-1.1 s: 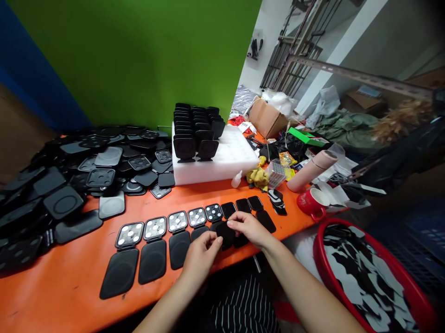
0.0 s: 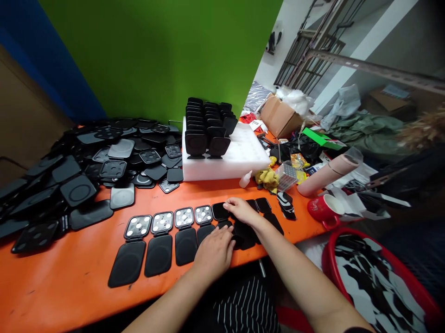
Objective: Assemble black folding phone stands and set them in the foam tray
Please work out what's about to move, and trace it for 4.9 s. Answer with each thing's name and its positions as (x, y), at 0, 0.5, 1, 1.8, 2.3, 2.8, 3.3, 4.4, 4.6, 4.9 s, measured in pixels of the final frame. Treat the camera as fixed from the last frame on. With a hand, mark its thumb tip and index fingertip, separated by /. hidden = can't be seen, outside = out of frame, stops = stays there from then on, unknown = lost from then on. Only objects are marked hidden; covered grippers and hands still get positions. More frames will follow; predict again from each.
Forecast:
black square cover plate: hidden hidden hidden hidden (241, 235) (213, 213) (204, 216) stops
left hand: (234, 242)/(236, 231) (233, 242)/(236, 231) (233, 242)/(236, 230) (233, 242)/(237, 232) (231, 238)/(232, 240) (216, 249)/(221, 238) stops
right hand: (225, 205)/(228, 210) (223, 205)/(227, 210) (223, 206)/(227, 209) (231, 205)/(233, 210) (240, 224)/(241, 229) (216, 204)/(218, 209) (205, 206)/(209, 212) (210, 211)/(205, 204) (213, 224)/(203, 222) (237, 224)/(228, 218)

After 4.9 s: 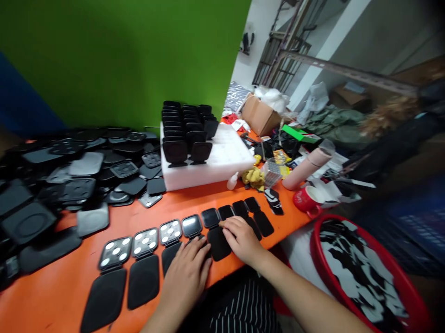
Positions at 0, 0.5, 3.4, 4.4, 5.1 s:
black square cover plate: hidden hidden hidden (272, 192) (231, 238)
left hand: (210, 261)/(213, 246) (210, 261)/(212, 246) (210, 264)/(213, 249) (211, 262)/(213, 247) (218, 243)/(219, 234)
right hand: (228, 231)/(219, 226) (275, 193)/(275, 189) (285, 192)/(285, 192) (272, 187)/(272, 187) (237, 238)/(239, 237)

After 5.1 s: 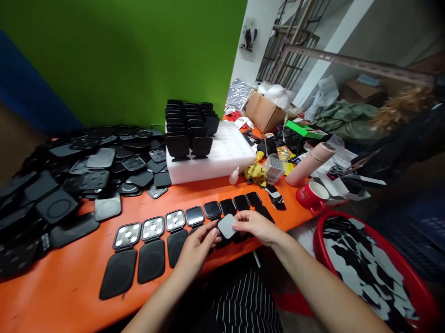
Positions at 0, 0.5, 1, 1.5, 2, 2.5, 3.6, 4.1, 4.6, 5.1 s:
black square cover plate: (227, 226) (214, 226) (187, 210) (174, 220) stops
black square cover plate: hidden (195, 250) (196, 250) (195, 250) (195, 249) (195, 249) (184, 245) (156, 226) (154, 230) (153, 230)
left hand: (215, 230)/(217, 223) (190, 252)/(189, 242) (190, 250)/(195, 247) (188, 248)/(193, 242) (187, 247)/(193, 242) (187, 247)/(193, 241) (177, 243)/(180, 247) (155, 267)/(161, 252) stops
right hand: (233, 227)/(236, 226) (219, 223)/(218, 220) (191, 205)/(193, 208) (175, 212)/(177, 215) (176, 212)/(177, 216) (176, 212)/(176, 215) (187, 239)/(183, 242) (154, 219)/(155, 222) (151, 221)/(153, 225) (151, 221)/(151, 225)

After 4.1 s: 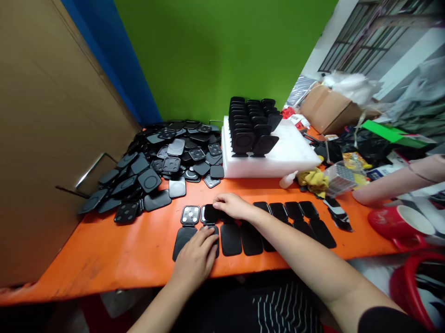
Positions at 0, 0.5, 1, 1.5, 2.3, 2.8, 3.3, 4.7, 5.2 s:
black folding phone stand: (211, 228) (211, 228) (211, 228) (211, 228) (211, 228) (209, 237) (215, 243) (215, 231) (215, 231)
left hand: (214, 247)/(219, 236) (214, 247)/(218, 236) (214, 247)/(218, 237) (214, 247)/(218, 238) (214, 247)/(219, 236) (203, 226)/(202, 215) unknown
right hand: (215, 205)/(215, 209) (211, 206)/(211, 210) (211, 206)/(210, 210) (212, 209)/(213, 210) (211, 208)/(212, 206) (211, 212)/(209, 212) (214, 219)/(212, 220) (335, 221)/(328, 219) (328, 201)/(337, 204)

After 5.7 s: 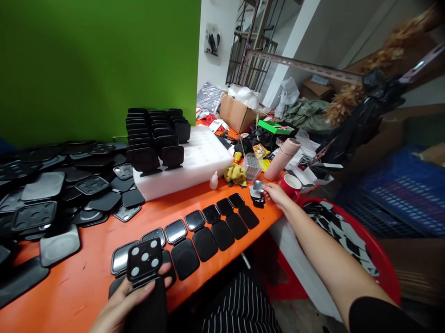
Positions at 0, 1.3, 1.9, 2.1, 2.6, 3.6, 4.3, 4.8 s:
black folding phone stand: (146, 280) (159, 304) (163, 303) (162, 304) (155, 301) (139, 309) (87, 307) (84, 302)
black square cover plate: (258, 187) (169, 263) (168, 265) (167, 264) (159, 264) (144, 275) (91, 278) (88, 276)
left hand: (157, 280)/(159, 266) (185, 278)/(175, 255) (183, 281)/(175, 259) (183, 281)/(173, 259) (159, 269)/(166, 257) (145, 280)/(147, 266) (97, 274)/(88, 260) (168, 276)/(164, 246)
right hand: (261, 185)/(265, 191) (175, 257)/(183, 262) (173, 261)/(182, 264) (172, 259)/(182, 262) (166, 262)/(184, 262) (147, 276)/(150, 278) (188, 262)/(185, 269) (181, 257)/(173, 242)

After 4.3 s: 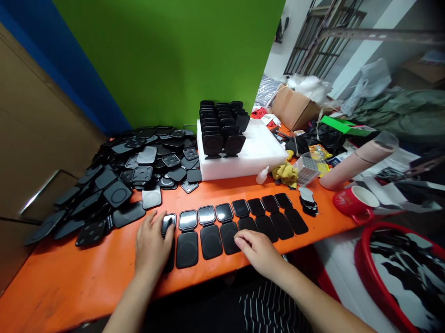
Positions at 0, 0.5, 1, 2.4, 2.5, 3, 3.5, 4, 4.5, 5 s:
black folding phone stand: (263, 219) (263, 219) (263, 219) (263, 219) (263, 219) (263, 219) (263, 219) (263, 219) (263, 219) (254, 231)
black folding phone stand: (277, 216) (277, 216) (277, 216) (277, 216) (277, 216) (277, 216) (277, 216) (277, 216) (277, 216) (271, 232)
black square cover plate: (256, 206) (256, 206) (256, 206) (256, 206) (256, 206) (256, 206) (256, 206) (256, 206) (256, 206) (250, 218)
left hand: (174, 223)/(168, 212) (219, 244)/(217, 219) (217, 244)/(216, 221) unknown
right hand: (239, 239)/(235, 244) (230, 233)/(224, 218) (271, 237)/(265, 225) (292, 214)/(284, 205) (295, 213)/(291, 203) (290, 214)/(290, 203) (287, 186)/(280, 184) (279, 183)/(273, 185) (276, 221)/(269, 213) (280, 270)/(261, 233)

